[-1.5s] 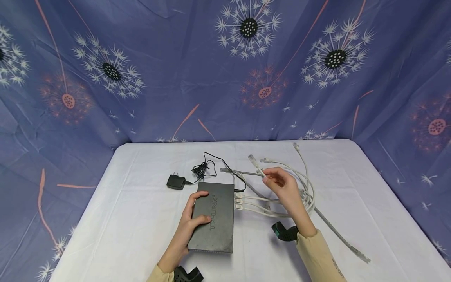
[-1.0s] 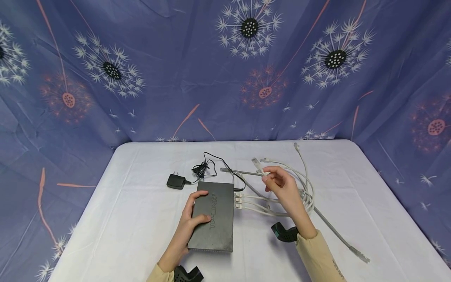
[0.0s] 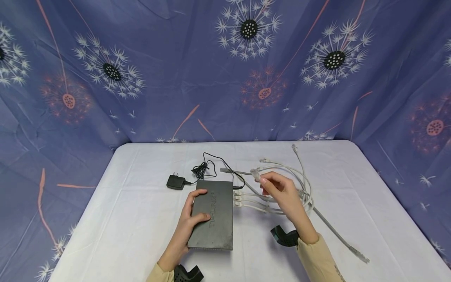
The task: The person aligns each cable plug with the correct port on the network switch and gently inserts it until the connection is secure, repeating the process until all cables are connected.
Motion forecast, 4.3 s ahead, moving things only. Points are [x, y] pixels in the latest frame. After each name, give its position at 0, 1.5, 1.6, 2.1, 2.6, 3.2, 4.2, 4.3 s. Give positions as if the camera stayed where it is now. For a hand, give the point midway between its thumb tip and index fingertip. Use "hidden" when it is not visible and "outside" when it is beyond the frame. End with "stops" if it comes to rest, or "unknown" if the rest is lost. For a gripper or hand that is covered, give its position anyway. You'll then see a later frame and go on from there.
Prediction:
right hand: [264, 181] [253, 200] [252, 201] [250, 200] [249, 201] [248, 204] [243, 204] [243, 205]

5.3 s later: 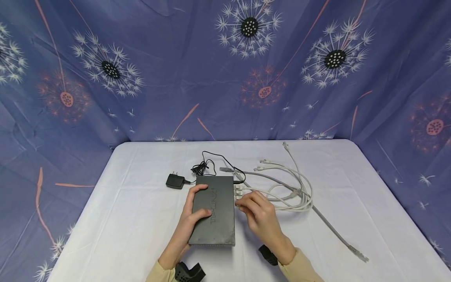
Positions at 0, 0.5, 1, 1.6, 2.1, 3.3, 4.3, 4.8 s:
white ethernet cable: [303, 204] [303, 205] [302, 206] [300, 207] [294, 213] stops
right hand: [242, 205] [240, 206] [240, 208] [252, 198] [266, 188] [292, 186] [295, 190] [292, 191]

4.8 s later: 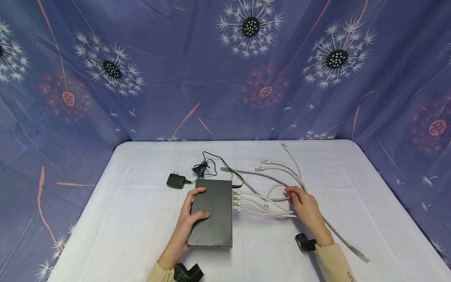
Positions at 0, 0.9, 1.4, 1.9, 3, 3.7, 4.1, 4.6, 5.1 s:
short light grey ethernet cable: [270, 200] [276, 194] [286, 190] [294, 189] [292, 200] [286, 206] [287, 200] stops
right hand: [293, 192] [303, 184] [306, 179] [310, 178] [283, 189] [268, 203] [265, 201] [253, 208] [248, 212]

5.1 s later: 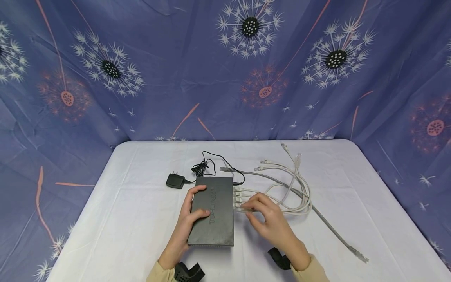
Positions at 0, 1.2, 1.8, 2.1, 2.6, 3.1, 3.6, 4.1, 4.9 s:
short light grey ethernet cable: [284, 198] [283, 199] [285, 199] [285, 199] [284, 199] [281, 199] [280, 198] [276, 195] [271, 201]
right hand: [248, 212] [243, 214] [244, 215] [244, 215] [244, 215] [244, 214] [243, 213] [251, 207] [265, 184]

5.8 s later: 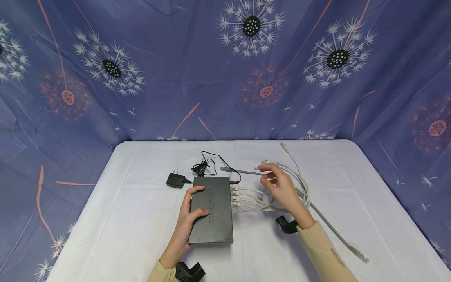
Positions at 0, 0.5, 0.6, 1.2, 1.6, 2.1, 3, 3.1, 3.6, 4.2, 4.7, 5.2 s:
long dark grey ethernet cable: [314, 207] [314, 207] [314, 207] [314, 207] [314, 206] [313, 206] [315, 205] [316, 205] [320, 205] [325, 207] [327, 211] [327, 212]
right hand: [264, 174] [263, 173] [263, 174] [262, 173] [261, 174] [259, 176] [259, 179] [260, 179] [264, 181] [270, 180] [271, 179] [267, 179]

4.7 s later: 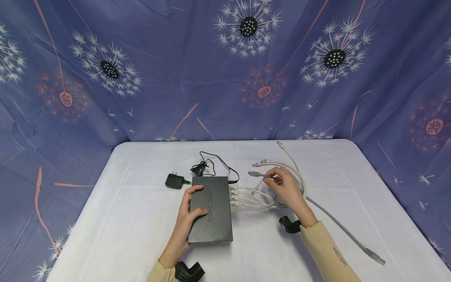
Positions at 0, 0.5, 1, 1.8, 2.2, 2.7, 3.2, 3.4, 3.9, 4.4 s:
right hand: [270, 179] [265, 179] [261, 181] [258, 185] [255, 190] [253, 195] [251, 203] [250, 205] [248, 208] [246, 210]

